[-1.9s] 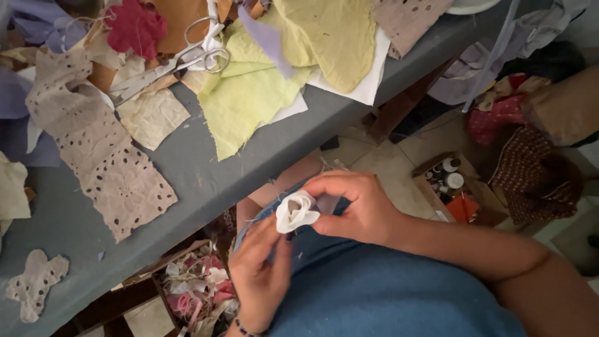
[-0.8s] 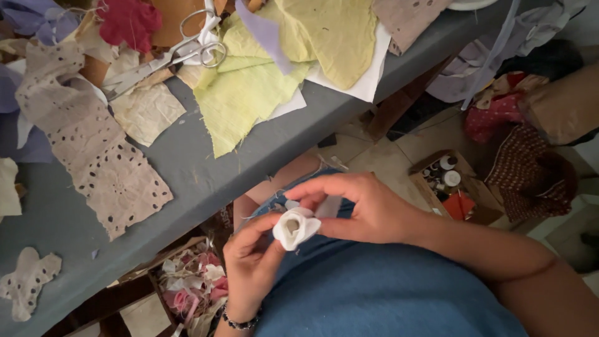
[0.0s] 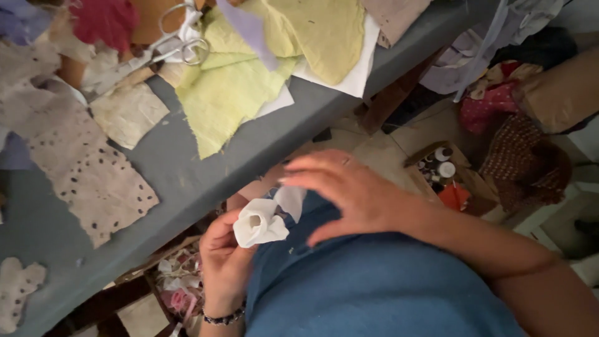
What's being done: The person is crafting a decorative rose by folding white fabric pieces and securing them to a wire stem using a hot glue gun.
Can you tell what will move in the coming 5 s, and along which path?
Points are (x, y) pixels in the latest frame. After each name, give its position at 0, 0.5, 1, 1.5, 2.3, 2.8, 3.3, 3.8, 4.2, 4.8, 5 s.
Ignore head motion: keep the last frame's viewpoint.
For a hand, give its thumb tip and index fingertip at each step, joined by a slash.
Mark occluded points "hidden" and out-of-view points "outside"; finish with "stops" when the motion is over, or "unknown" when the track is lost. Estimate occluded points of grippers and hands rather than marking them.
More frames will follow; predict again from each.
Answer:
white fabric rose on a thin stem: (258, 224) (265, 225) (284, 228) (286, 227) (285, 221) (280, 210) (271, 205) (275, 209) (274, 214) (286, 213) (288, 218)
left hand: (258, 238)/(249, 213) (265, 235)/(260, 215) (277, 234)/(274, 216) (279, 235)/(271, 219) (282, 232)/(270, 232) (276, 229)/(261, 223) (270, 225)/(254, 222) (275, 226)/(262, 225) (274, 230)/(262, 224) (273, 232)/(271, 224) (278, 229)/(260, 211)
right hand: (308, 241)/(284, 185) (300, 200)/(280, 199) (296, 204)/(277, 207) (292, 204)/(276, 192) (299, 229)/(279, 196) (311, 218)/(283, 178) (308, 205)/(294, 203) (295, 209)/(285, 200) (300, 218)/(282, 201) (293, 222)/(285, 200) (295, 228)/(284, 206)

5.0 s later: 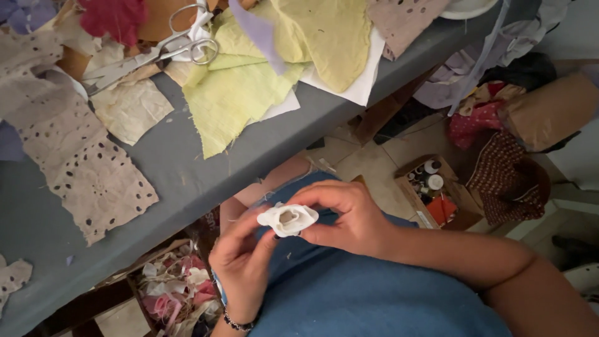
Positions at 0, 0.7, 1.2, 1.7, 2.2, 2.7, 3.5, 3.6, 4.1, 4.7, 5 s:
white fabric rose on a thin stem: (288, 219) (274, 207) (276, 212) (296, 222) (300, 225) (299, 234) (289, 236) (289, 225) (274, 227) (283, 242) (303, 264)
left hand: (276, 230)/(260, 211) (270, 230)/(257, 222) (276, 230)/(260, 222) (278, 237)/(273, 226) (287, 242)/(280, 232) (284, 245)/(280, 239) (280, 242)/(274, 231) (278, 238)/(267, 227) (272, 236)/(258, 234) (274, 251)/(269, 243) (285, 267)/(282, 259)
right hand: (296, 229)/(286, 206) (299, 219)/(281, 184) (295, 225)/(285, 195) (299, 233)/(292, 202) (299, 229)/(292, 202) (299, 238)/(299, 208) (301, 259)/(294, 235) (300, 238)/(299, 208) (284, 227)/(288, 220) (288, 244)/(293, 236) (301, 238)/(282, 229)

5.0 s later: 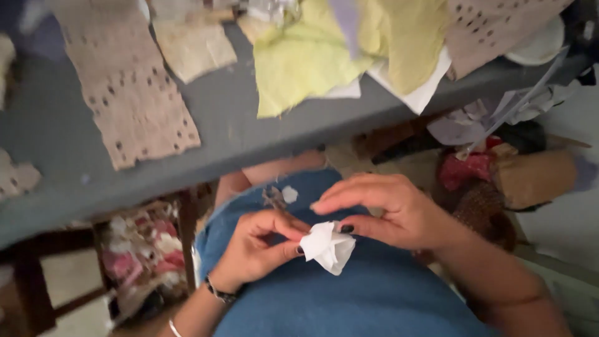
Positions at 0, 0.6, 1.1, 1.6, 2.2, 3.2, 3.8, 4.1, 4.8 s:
white fabric rose on a thin stem: (328, 247) (330, 270) (332, 271) (329, 275) (326, 263) (262, 193) (258, 177) (212, 161) outside
left hand: (303, 248)/(301, 240) (308, 267)/(311, 259) (309, 265)/(313, 257) (317, 276)/(318, 253) (305, 259)/(309, 237) (264, 204)/(241, 202) (261, 201)/(244, 193) (232, 188)/(221, 161) outside/(6, 332)
right hand: (340, 221)/(321, 208) (326, 242)/(311, 249) (319, 251)/(313, 252) (313, 242)/(311, 246) (339, 223)/(335, 224) (276, 211)/(288, 194) (287, 194)/(286, 187) (322, 166)/(309, 186) (392, 172)/(391, 174)

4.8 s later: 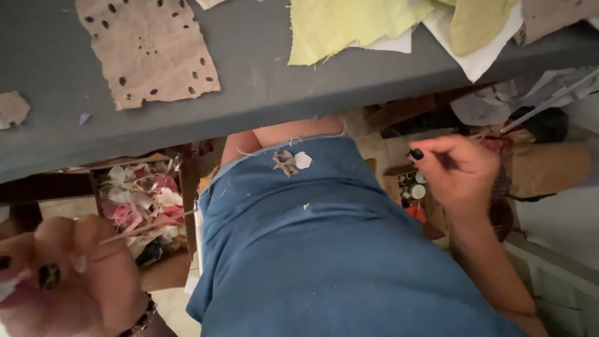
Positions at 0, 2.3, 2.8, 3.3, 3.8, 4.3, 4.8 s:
white fabric rose on a thin stem: (7, 288) hidden hidden (189, 136) (348, 70) (413, 100) (424, 130)
white sewing thread: hidden hidden hidden outside outside (416, 151) (416, 92)
right hand: (421, 147)/(419, 149) outside outside outside (469, 75)/(483, 101) (420, 186)/(431, 189) (418, 214)/(437, 201)

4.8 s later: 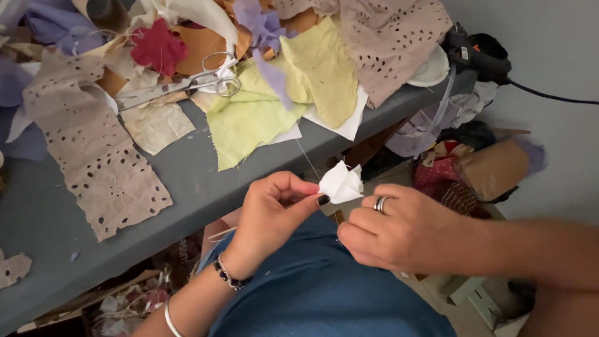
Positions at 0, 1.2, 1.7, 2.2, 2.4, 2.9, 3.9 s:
white fabric rose on a thin stem: (341, 183) (337, 183) (350, 207) (336, 191) (336, 187) (337, 188) (335, 184)
white sewing thread: (312, 167) (307, 171) (314, 193) (300, 169) (303, 170) (310, 170) (302, 167)
left hand: (323, 201)/(316, 191) (313, 203)/(312, 197) (319, 218)/(319, 217) (309, 211)/(308, 206) (312, 208)/(308, 202) (315, 209)/(301, 201) (305, 205)/(297, 203)
right hand: (342, 247)/(356, 233) (340, 232)/(370, 237) (315, 182)/(324, 180) (341, 212)/(341, 211) (344, 233)/(339, 226) (339, 242)/(364, 240) (347, 232)/(353, 229)

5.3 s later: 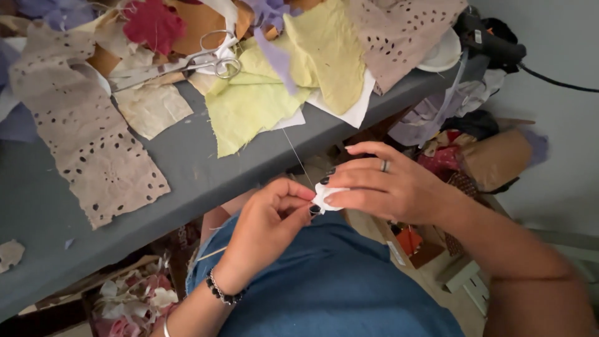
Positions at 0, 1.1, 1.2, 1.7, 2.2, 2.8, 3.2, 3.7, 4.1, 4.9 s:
white fabric rose on a thin stem: (328, 196) (318, 199) (316, 195) (320, 211) (297, 210) (268, 169) (258, 165) (301, 199) (270, 177) (276, 164)
white sewing thread: (300, 163) (283, 171) (281, 174) (278, 178) (277, 186) (267, 197) (283, 189) (274, 186) (322, 123) (286, 140)
left hand: (309, 208)/(311, 201) (291, 216)/(289, 214) (293, 218)/(289, 214) (281, 226)/(288, 218) (259, 229)/(267, 219) (242, 195)/(253, 204) (242, 194)/(259, 210) (266, 223)/(268, 224) (247, 199)/(255, 210) (264, 198)/(271, 197)
right hand: (339, 195)/(329, 197) (337, 205)/(311, 162) (347, 224)/(312, 170) (317, 171)/(298, 173) (270, 160)/(289, 148) (273, 199)/(313, 196) (307, 184)/(301, 184) (272, 156)/(290, 157) (293, 164)/(290, 172) (257, 207)/(276, 214)

